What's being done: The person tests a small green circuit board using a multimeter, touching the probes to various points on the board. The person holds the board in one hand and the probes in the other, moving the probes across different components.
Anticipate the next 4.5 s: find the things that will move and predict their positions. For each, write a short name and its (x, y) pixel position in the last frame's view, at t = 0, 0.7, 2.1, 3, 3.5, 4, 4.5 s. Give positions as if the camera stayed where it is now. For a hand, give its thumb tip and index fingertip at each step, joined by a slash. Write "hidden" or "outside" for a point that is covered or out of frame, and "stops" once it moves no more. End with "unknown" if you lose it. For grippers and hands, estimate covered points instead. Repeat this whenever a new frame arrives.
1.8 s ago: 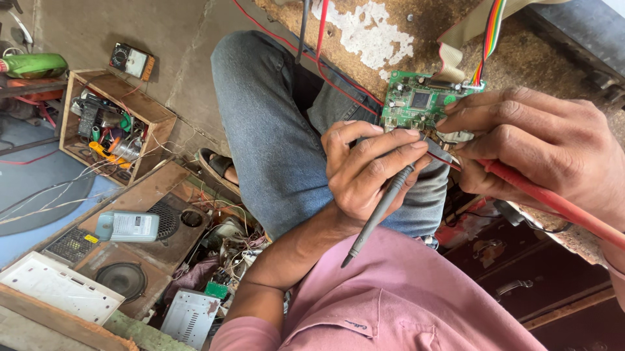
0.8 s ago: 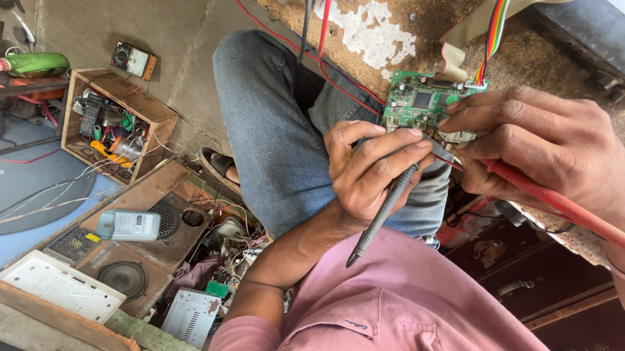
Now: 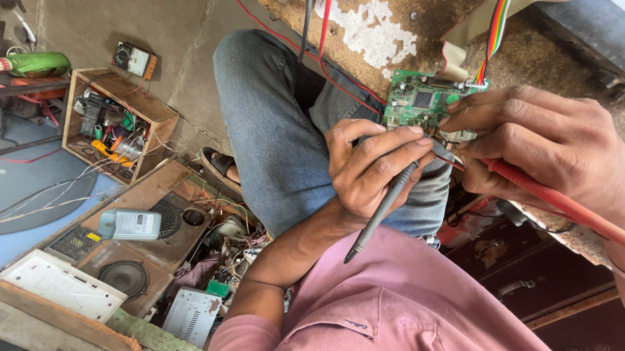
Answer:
gray multimeter probe: (385, 206) (382, 203) (383, 203) (382, 202) (384, 198) (374, 194) (303, 154)
left hand: (435, 154)/(427, 143) (432, 153)/(425, 140) (436, 156)/(430, 143) (435, 157)/(428, 144) (436, 154)/(431, 140) (434, 159)/(424, 142) (362, 128)/(357, 113)
right hand: (458, 151)/(470, 147) (455, 153)/(471, 149) (456, 150)/(468, 146) (454, 157)/(470, 150) (454, 153)/(473, 149) (458, 153)/(478, 153) (463, 157)/(485, 155)

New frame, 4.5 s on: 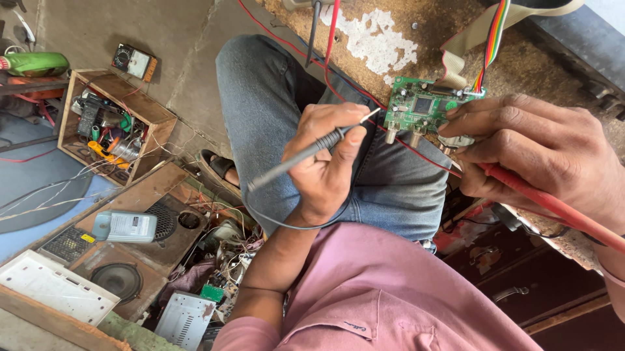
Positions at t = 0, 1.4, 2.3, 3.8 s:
gray multimeter probe: (305, 155) (343, 165) (331, 153) (332, 86)
left hand: (363, 131)/(357, 116) (388, 122)/(381, 107) (382, 116)/(374, 103) (383, 98)/(381, 85)

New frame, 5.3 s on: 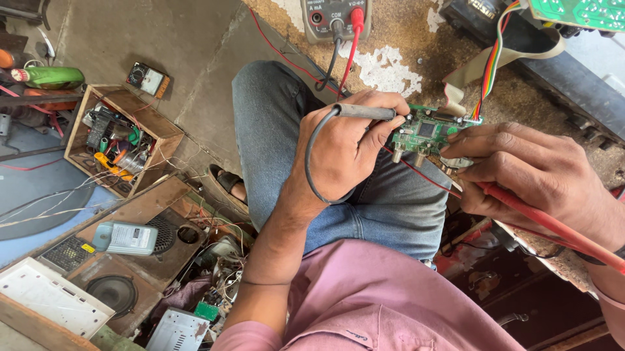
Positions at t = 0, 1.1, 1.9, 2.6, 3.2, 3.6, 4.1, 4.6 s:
gray multimeter probe: (367, 112) (357, 175) (413, 163) (372, 173) (359, 170) (383, 189) (412, 189) (440, 176)
left hand: (399, 118)/(399, 109) (398, 122)/(399, 112) (419, 123)/(408, 113) (417, 132)/(392, 116) (411, 144)/(401, 116) (415, 152)/(415, 127) (427, 150)/(420, 123) (437, 135)/(426, 119)

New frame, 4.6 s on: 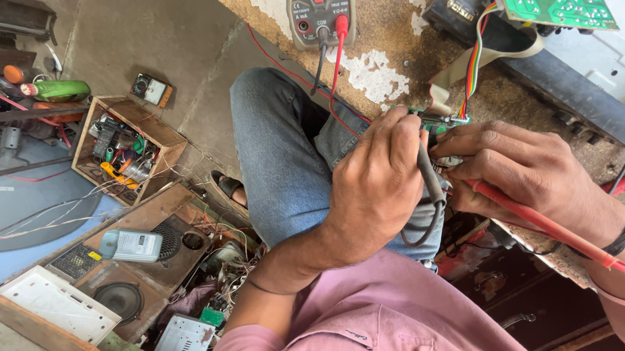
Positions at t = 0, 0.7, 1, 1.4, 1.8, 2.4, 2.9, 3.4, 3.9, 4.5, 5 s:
small green circuit board: (428, 129) (429, 129) (430, 128) (432, 127) (430, 132) (425, 131) (425, 130) (424, 134) (445, 149) (433, 141) (433, 131)
gray multimeter probe: (429, 175) (424, 175) (424, 173) (421, 171) (367, 170) (379, 176) (380, 174) (384, 174) (366, 180) (365, 173) (375, 182)
red multimeter probe: (530, 215) (532, 215) (532, 216) (533, 215) (539, 217) (535, 217) (536, 216) (531, 216) (530, 244) (528, 227) (535, 215)
left hand: (425, 135)/(412, 120) (426, 138)/(414, 120) (425, 138)/(414, 120) (424, 137)/(414, 119) (404, 144)/(402, 123) (409, 143)/(407, 122) (411, 142)/(407, 122) (410, 145)/(407, 124) (400, 152)/(403, 137) (399, 145)/(397, 128) (411, 146)/(407, 125)
right hand: (452, 186)/(462, 174) (455, 181)/(462, 172) (453, 179)/(462, 172) (456, 185)/(463, 175) (464, 185)/(477, 178) (458, 181)/(476, 176) (458, 182)/(477, 175) (456, 186)/(469, 177) (462, 216)/(492, 204) (457, 206)/(480, 191) (465, 189)/(490, 179)

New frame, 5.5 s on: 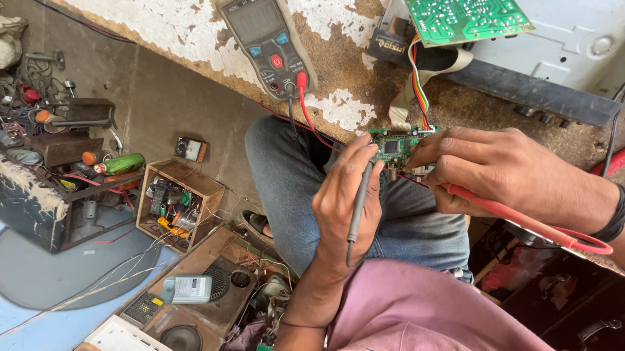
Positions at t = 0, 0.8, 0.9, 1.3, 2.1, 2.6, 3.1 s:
gray multimeter probe: (360, 200) (342, 193) (341, 192) (344, 189) (344, 190) (346, 187) (342, 182)

